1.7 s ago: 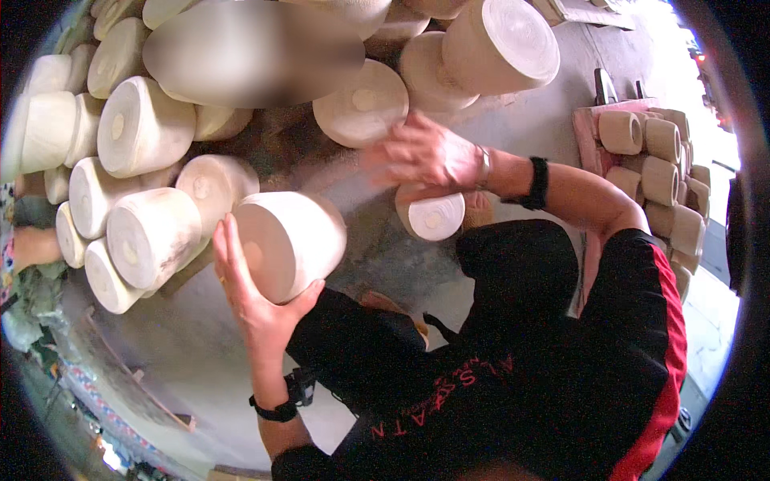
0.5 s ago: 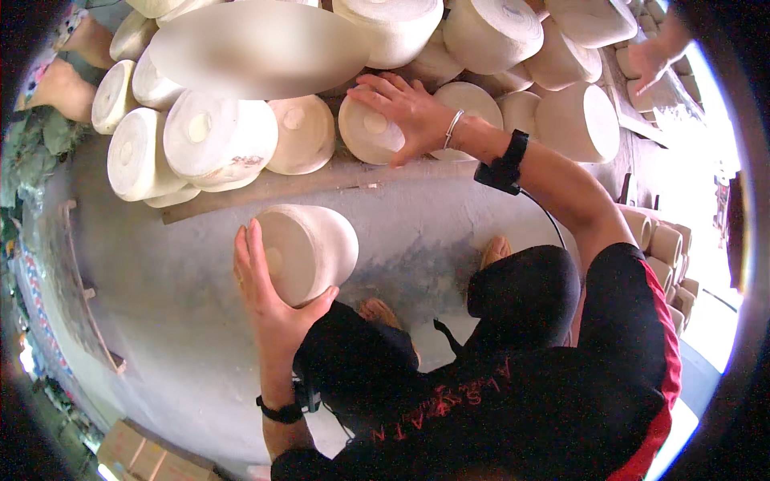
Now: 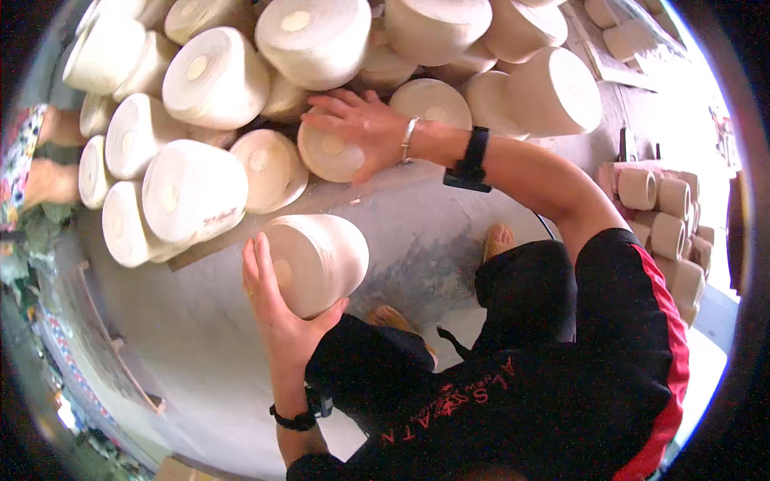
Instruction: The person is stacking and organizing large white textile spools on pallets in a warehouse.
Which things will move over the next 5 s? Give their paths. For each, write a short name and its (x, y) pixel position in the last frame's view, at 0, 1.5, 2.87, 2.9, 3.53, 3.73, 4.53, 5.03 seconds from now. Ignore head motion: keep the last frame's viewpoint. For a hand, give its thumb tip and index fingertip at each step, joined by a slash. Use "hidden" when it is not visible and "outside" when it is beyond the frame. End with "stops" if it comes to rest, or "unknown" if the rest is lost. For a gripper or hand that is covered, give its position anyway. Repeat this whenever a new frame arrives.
white cylindrical spool: (315, 262) (152, 237) stops
white cylindrical spool: (332, 147) (320, 165) stops
white cylindrical spool: (195, 190) (195, 190) (195, 190) (195, 190) (195, 190) (195, 190) (138, 249) (231, 286)
left hand: (337, 299)/(261, 237) (472, 187)/(474, 76) (205, 229)/(155, 236) (204, 229)/(155, 235) (196, 244)/(134, 238) (198, 238)/(132, 225) (191, 236)/(138, 223) (157, 267)/(126, 251)
right hand: (363, 183)/(306, 118) (528, 214)/(517, 188) (274, 212)/(280, 186) (274, 207)/(284, 185) (264, 252)/(266, 237) (191, 286)/(153, 261) (155, 283)/(77, 284) (261, 299)/(205, 300)

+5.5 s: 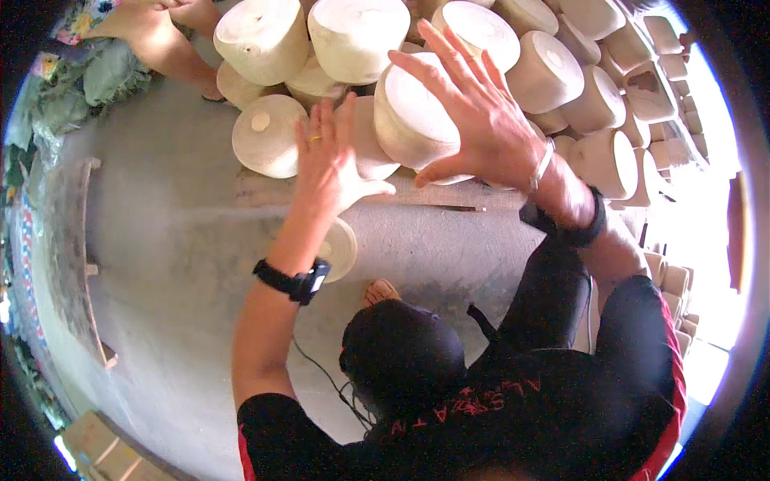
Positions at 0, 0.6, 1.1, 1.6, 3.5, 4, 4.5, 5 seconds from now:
white cylindrical spool: (416, 111) (543, 130) (600, 159) (612, 169) (592, 136) (565, 138) (593, 133) (593, 133)
white cylindrical spool: (448, 172) (448, 172) (452, 142) (435, 146) (428, 145) stops
white cylindrical spool: (332, 249) (332, 249) (332, 249) (332, 249) (332, 249) (332, 249) (329, 247) (465, 126)
white cylindrical spool: (367, 139) (359, 136) (345, 136) stops
left hand: (378, 188)/(343, 98) (366, 168)/(355, 97) (435, 184)/(460, 110) (421, 182)/(447, 113) (384, 164)/(379, 122) (312, 249)/(268, 205) (333, 272)/(311, 216) (438, 186)/(476, 58)
right hand: (418, 177)/(390, 63) (544, 178)/(572, 79) (598, 207)/(631, 132) (605, 224)/(645, 149) (565, 169)/(586, 97) (555, 179)/(568, 111) (588, 194)/(599, 153) (600, 235)/(606, 204)

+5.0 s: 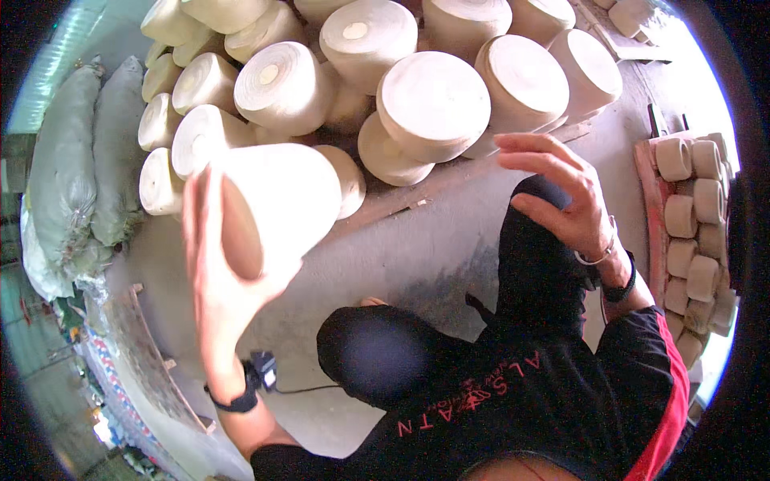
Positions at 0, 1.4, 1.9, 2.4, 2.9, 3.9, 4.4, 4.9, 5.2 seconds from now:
white cylindrical spool: (272, 207) (297, 178) (297, 178) hidden hidden hidden hidden hidden hidden
left hand: (307, 240)/(251, 149) (341, 394)/(340, 349) unknown
right hand: (533, 199)/(521, 159) (604, 327)/(610, 301) outside outside (360, 410)/(349, 408) outside outside/(266, 480) outside outside

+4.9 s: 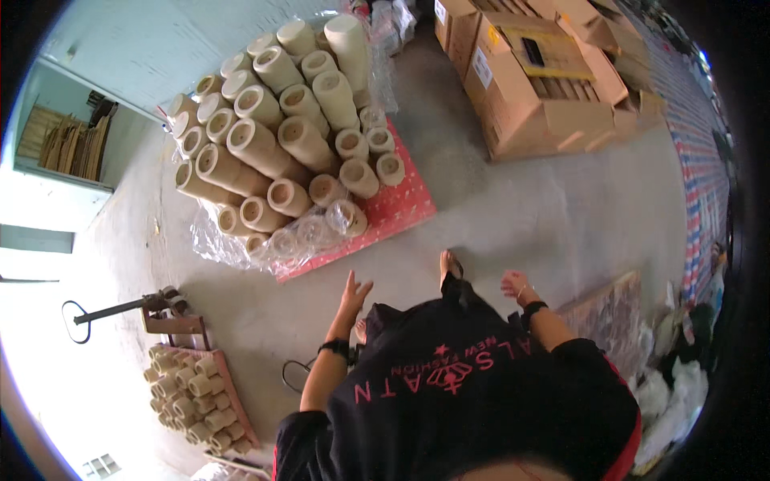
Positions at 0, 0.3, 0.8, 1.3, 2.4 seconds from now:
left hand: (372, 283)/(351, 271) (357, 290)/(331, 290) (337, 170)/(307, 171) (321, 129)/(295, 95) (359, 52)/(341, 19)
right hand: (505, 271)/(504, 278) (486, 154)/(485, 152) (403, 126)/(400, 140) (375, 123)/(374, 141) (370, 117)/(359, 142)

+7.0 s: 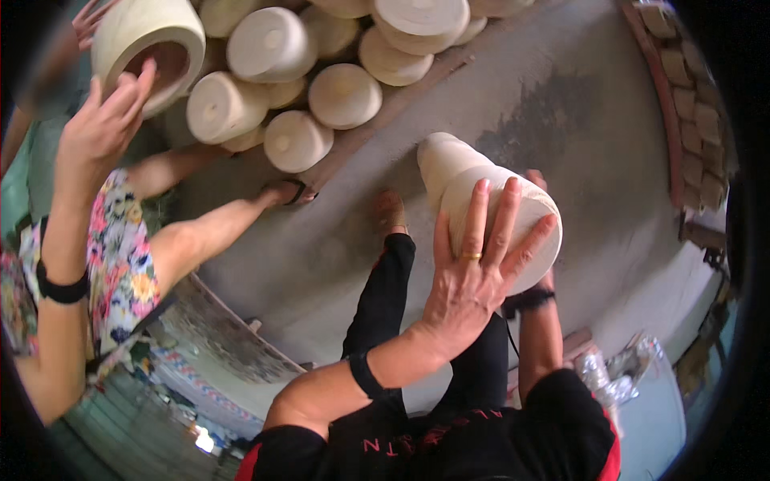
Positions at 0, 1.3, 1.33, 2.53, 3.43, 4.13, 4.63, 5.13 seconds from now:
white cylindrical spool: (500, 231) (491, 225) (493, 227) (393, 79) (350, 55) (353, 49) stops
white cylindrical spool: (461, 178) (451, 199) (451, 199) (451, 199) (451, 199) (447, 191) (316, 190) (284, 118)
white cylindrical spool: (444, 160) (429, 178) stops
left hand: (508, 256)/(553, 211) (327, 151)/(272, 131) (328, 151)/(273, 131) (373, 108)/(331, 61) (375, 110)/(321, 65) (377, 177)/(335, 136) (278, 237)/(299, 173) (313, 139)/(250, 100)
right hand: (546, 198)/(548, 168) (499, 294)/(505, 191) (500, 294)/(505, 193) (417, 126)/(358, 8) (352, 83)/(319, 22) (471, 216)/(438, 157) (337, 230)/(344, 122) (451, 185)/(461, 146)

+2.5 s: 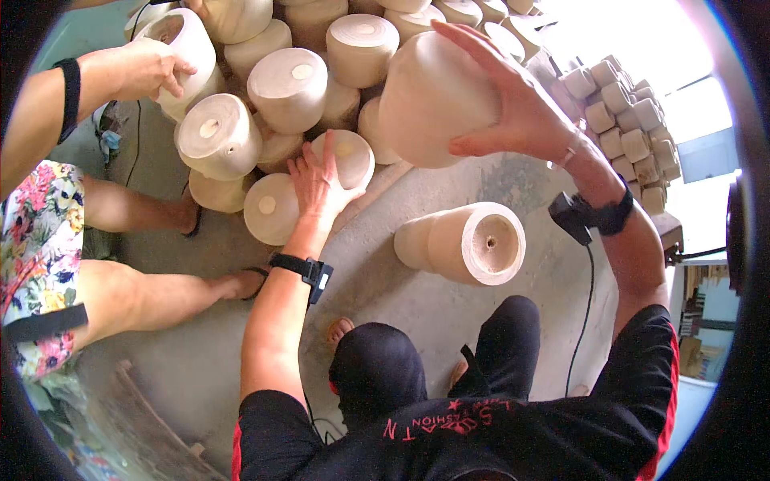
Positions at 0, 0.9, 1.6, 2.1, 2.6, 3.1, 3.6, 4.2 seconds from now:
white cylindrical spool: (440, 100) (357, 118) stops
white cylindrical spool: (480, 243) (480, 243) (462, 242) (326, 235) (284, 165) (283, 157) stops
white cylindrical spool: (427, 243) (427, 243) (427, 243) (427, 243) (427, 243) (429, 233) (404, 225) (322, 224)
left hand: (357, 189)/(328, 129) (357, 193)/(314, 136) (372, 250)/(329, 202) (271, 291)/(291, 230) (309, 197)/(255, 132) (275, 226)/(239, 206) (382, 284)/(321, 204) (322, 260)/(248, 172)
right hand: (458, 145)/(439, 27) (354, 147)/(340, 76) (482, 271)/(457, 199) (364, 272)/(366, 161) (451, 251)/(458, 207) (435, 268)/(434, 199) (451, 234)/(419, 203) (394, 227)/(382, 206)

